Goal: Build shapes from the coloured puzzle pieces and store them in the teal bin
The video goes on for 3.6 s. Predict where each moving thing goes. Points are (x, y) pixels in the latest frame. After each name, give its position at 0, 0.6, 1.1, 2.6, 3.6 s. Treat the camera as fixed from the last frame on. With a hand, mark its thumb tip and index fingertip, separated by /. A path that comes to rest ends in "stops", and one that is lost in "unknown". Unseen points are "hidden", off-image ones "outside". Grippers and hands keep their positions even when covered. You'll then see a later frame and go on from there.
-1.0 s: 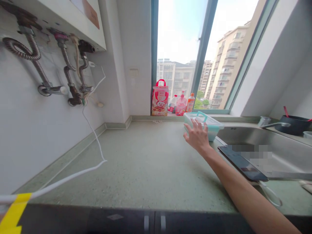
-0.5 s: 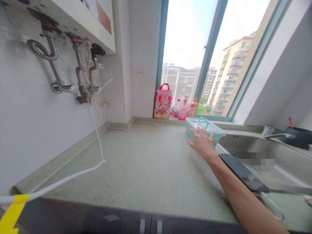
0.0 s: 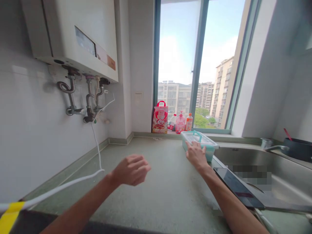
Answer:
teal plastic bin: (205, 150) (180, 146) (168, 149) (152, 166) (151, 167)
clear lid with teal handle: (199, 138) (183, 136) (170, 138) (153, 150) (153, 150)
right hand: (189, 150)/(186, 142) (189, 148)/(185, 142) (180, 150)/(175, 144) (172, 149)/(170, 145) (175, 155)/(172, 151)

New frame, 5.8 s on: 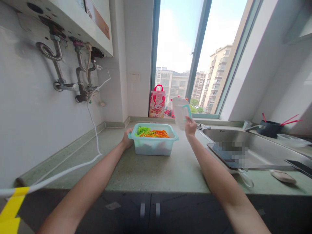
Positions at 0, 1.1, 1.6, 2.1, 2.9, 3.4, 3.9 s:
left hand: (135, 129)/(130, 133) (136, 132)/(132, 134) (135, 133)/(131, 134) (134, 125)/(137, 129) (133, 124)/(140, 126) unknown

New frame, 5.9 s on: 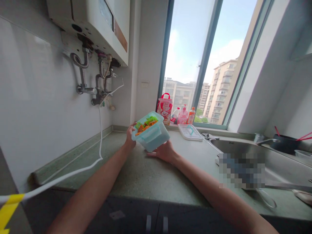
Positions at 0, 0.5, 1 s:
pile of multicoloured puzzle pieces: (146, 124) (144, 130) (142, 130)

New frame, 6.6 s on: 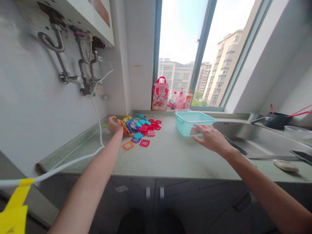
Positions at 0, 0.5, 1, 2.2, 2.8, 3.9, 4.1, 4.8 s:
pile of multicoloured puzzle pieces: (131, 126) (131, 126) (128, 127) (122, 127) (119, 130) stops
left hand: (117, 121)/(116, 118) (119, 117)/(122, 115) (149, 132)/(147, 128) (138, 132)/(144, 128) (135, 131)/(140, 129) (149, 134)/(149, 129) (147, 130)/(147, 128) (145, 131)/(151, 128)
right hand: (194, 137)/(193, 126) (155, 136)/(153, 127) (155, 137)/(153, 131) (157, 139)/(156, 135) (158, 139)/(155, 134) (155, 139)/(153, 132) (155, 138)/(154, 134) (158, 133)/(157, 128)

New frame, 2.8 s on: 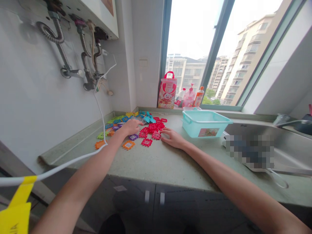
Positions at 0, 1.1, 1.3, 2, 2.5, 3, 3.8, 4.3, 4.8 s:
pile of red puzzle pieces: (153, 130) (155, 131) (154, 132) (156, 132) (155, 133) (155, 133) (153, 132) (153, 131) (155, 136)
left hand: (138, 128)/(144, 126) (152, 132)/(153, 127) (150, 128)/(151, 126) (148, 129)/(155, 126) (157, 118)/(155, 115) (141, 119)/(143, 116) (156, 117)/(158, 112) (158, 118)/(156, 119) (150, 126)/(153, 126)
right hand: (161, 138)/(159, 133) (158, 138)/(157, 131) (159, 138)/(157, 133) (162, 132)/(161, 126) (161, 132)/(162, 126) (161, 133)/(161, 127) (161, 130)/(163, 123) (162, 129)/(164, 121) unknown

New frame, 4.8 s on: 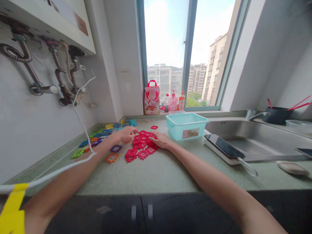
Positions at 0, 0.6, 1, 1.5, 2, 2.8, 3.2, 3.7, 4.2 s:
left hand: (136, 135)/(139, 135) (131, 139)/(133, 138) (132, 139)/(134, 137) unknown

